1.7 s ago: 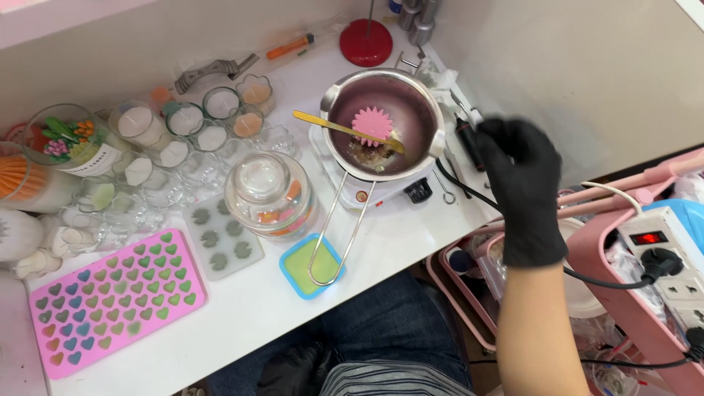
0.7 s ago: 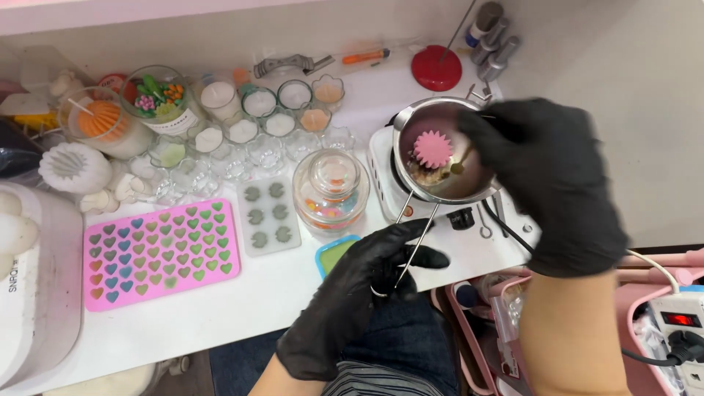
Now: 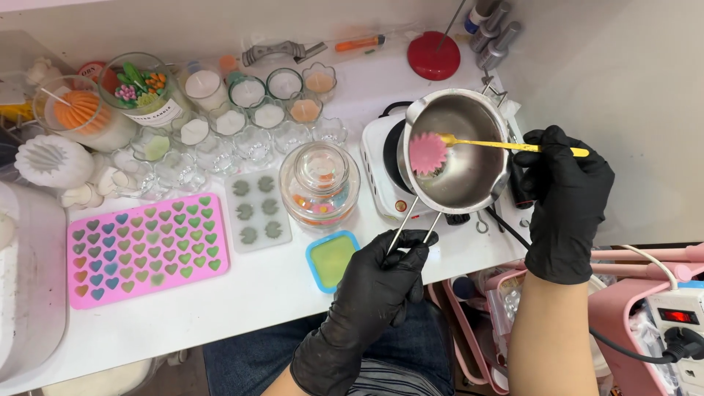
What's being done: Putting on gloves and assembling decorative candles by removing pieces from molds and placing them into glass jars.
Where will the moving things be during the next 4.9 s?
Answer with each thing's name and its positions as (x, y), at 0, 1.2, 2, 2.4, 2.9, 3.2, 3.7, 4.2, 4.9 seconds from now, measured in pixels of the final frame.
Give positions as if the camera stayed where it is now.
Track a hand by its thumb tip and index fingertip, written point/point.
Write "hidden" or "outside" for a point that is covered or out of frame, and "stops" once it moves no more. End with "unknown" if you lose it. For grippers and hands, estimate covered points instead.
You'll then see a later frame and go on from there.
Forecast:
steel melting pot with wire handle: (455, 152) (446, 150) (448, 151) (445, 153) (453, 155) (451, 153) (442, 147) stops
long gold spoon: (512, 146) (492, 207) (521, 176) (522, 220) (466, 222) (459, 224) (456, 216) (509, 179) (463, 207)
pink ribbed wax piece: (427, 153) (423, 175) (439, 151) (433, 155) stops
left hand: (425, 252)/(433, 240) (410, 253)/(421, 242) (409, 255)/(422, 245) (407, 258)/(419, 249) (413, 259)/(424, 253) (412, 257)/(426, 252) (409, 253)/(426, 248) (408, 250)/(424, 248) (409, 252)/(428, 252)
right hand: (554, 132)/(533, 140) (512, 214)/(521, 205) (542, 179)/(537, 179) (505, 225)/(514, 209) (467, 247)/(470, 232) (466, 264)/(458, 235) (471, 246)/(458, 225) (535, 169)/(521, 166) (475, 224)/(467, 206)

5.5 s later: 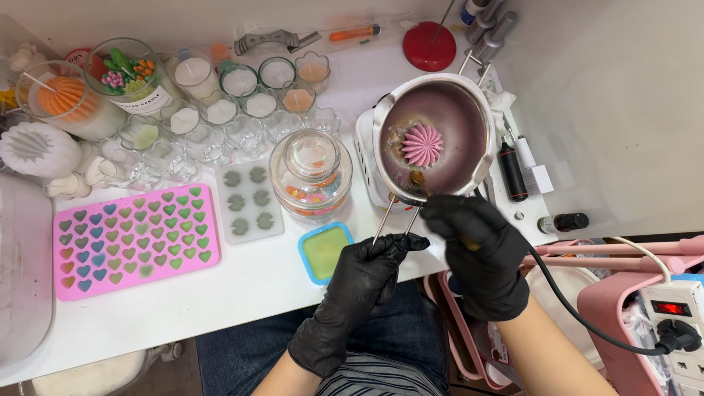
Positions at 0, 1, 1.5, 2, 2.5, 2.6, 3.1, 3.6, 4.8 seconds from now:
steel melting pot with wire handle: (433, 141) (396, 101) stops
long gold spoon: (435, 201) (437, 176) stops
glass jar with colorful wax flowers: (311, 183) (311, 183) (316, 183) (303, 198) (213, 302) (221, 308) (243, 307) (230, 294) outside
glass jar lid with knob: (312, 161) (312, 161) (314, 150) (334, 174) (294, 209) (297, 196) (319, 181) (208, 301) outside
left hand: (400, 243)/(420, 244) (328, 261)/(346, 240) (337, 208)/(260, 161) (334, 232)/(245, 169) (224, 329)/(138, 283) (209, 335)/(149, 281) (264, 345)/(193, 279) (261, 319)/(172, 276) outside
right hand: (448, 222)/(440, 204) (519, 160)/(556, 120) (302, 171)/(322, 103) (326, 196)/(355, 139) (282, 228)/(303, 181) (282, 208)/(299, 165) (304, 185)/(323, 148) (202, 331)/(186, 259) unknown

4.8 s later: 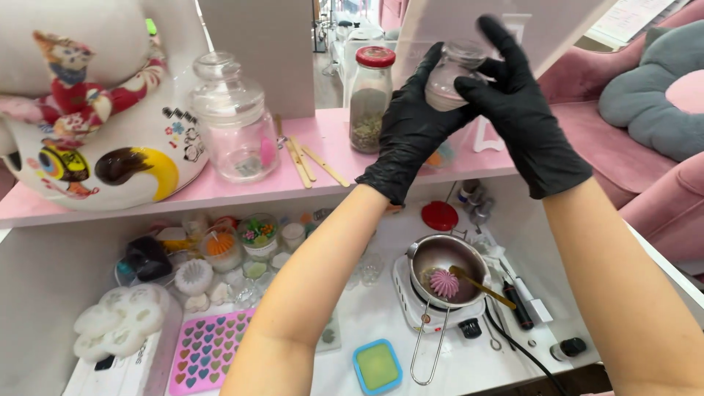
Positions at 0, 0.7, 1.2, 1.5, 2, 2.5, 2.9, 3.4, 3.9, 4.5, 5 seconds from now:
glass jar with colorful wax flowers: (449, 116) (450, 120) (429, 119) (429, 119) (429, 119) hidden hidden hidden hidden hidden hidden
glass jar lid with knob: (462, 66) (454, 70) (433, 63) (433, 63) hidden hidden hidden hidden hidden hidden hidden
clear glass jar: (239, 143) (239, 143) (239, 143) (241, 149) (275, 219) outside outside outside outside (344, 391) (344, 391)
glass jar lid with knob: (223, 85) (223, 85) (223, 85) (223, 85) (270, 186) outside outside (399, 329) (400, 329) (376, 324) (376, 324)
pink measuring scoop: (267, 148) (267, 148) (267, 148) (267, 148) (301, 228) outside outside outside outside outside (204, 385)
left hand: (483, 113)/(437, 45) (473, 110)/(431, 51) (329, 156)/(258, 125) (259, 151)/(162, 144) (293, 259)/(179, 226) outside outside/(325, 383) outside/(332, 363) outside/(335, 383) outside outside/(202, 386)
right hand: (462, 90)/(486, 23) (451, 92)/(468, 41) (454, 100)/(488, 46) (228, 130)/(234, 68) (249, 300)/(235, 187) outside outside (393, 331)/(410, 308) (392, 330)/(406, 305) (409, 347)/(402, 327) (419, 357)/(412, 343)

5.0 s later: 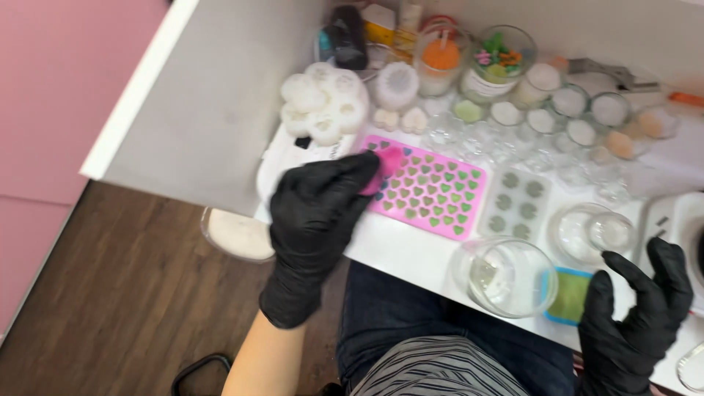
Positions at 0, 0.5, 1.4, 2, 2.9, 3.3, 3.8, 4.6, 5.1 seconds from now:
pink measuring scoop: (385, 165) (316, 137) (342, 129) stops
blue square silicone mold: (568, 296) (568, 296) (579, 279) (533, 281) (530, 284) (530, 285) (527, 288) (535, 300) (519, 298)
green square wax block: (569, 296) (569, 296) (579, 279) (521, 259) (529, 268) (528, 269) (526, 267) (541, 269) (498, 223)
left hand: (375, 197)/(379, 165) (348, 180)/(322, 143) (495, 282)/(488, 217) (497, 285)/(505, 242) (501, 297)/(486, 274) (499, 291)/(486, 279) (499, 293)/(482, 285) (510, 296)/(535, 251) (474, 228)/(472, 212)
right hand: (600, 276)/(609, 260) (599, 253)/(596, 239) (545, 293)/(609, 268) (522, 303)/(535, 260) (522, 292)/(566, 272) (522, 286)/(551, 264) (518, 287)/(546, 275) (535, 281)/(556, 272) (519, 302)/(543, 281)

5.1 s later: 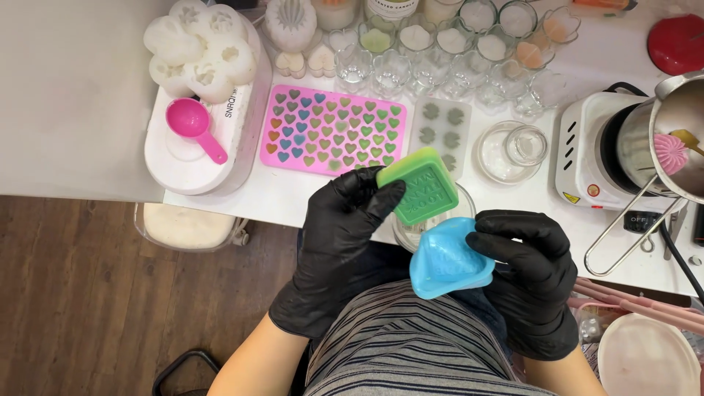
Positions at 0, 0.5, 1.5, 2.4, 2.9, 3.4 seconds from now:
blue square silicone mold: (451, 260) (515, 254) (484, 264) (453, 191) (461, 194) (462, 198)
green square wax block: (418, 187) (421, 205) (437, 231) stops
left hand: (398, 197)/(396, 180) (414, 217)/(409, 181) (460, 224)/(441, 214) (449, 192)/(430, 173) (444, 184)/(428, 167) (429, 201)/(432, 157)
right hand: (458, 260)/(474, 236) (503, 245)/(530, 236) (498, 256)/(507, 259) (466, 185)/(473, 152) (472, 185)/(491, 158) (481, 214)/(498, 175)

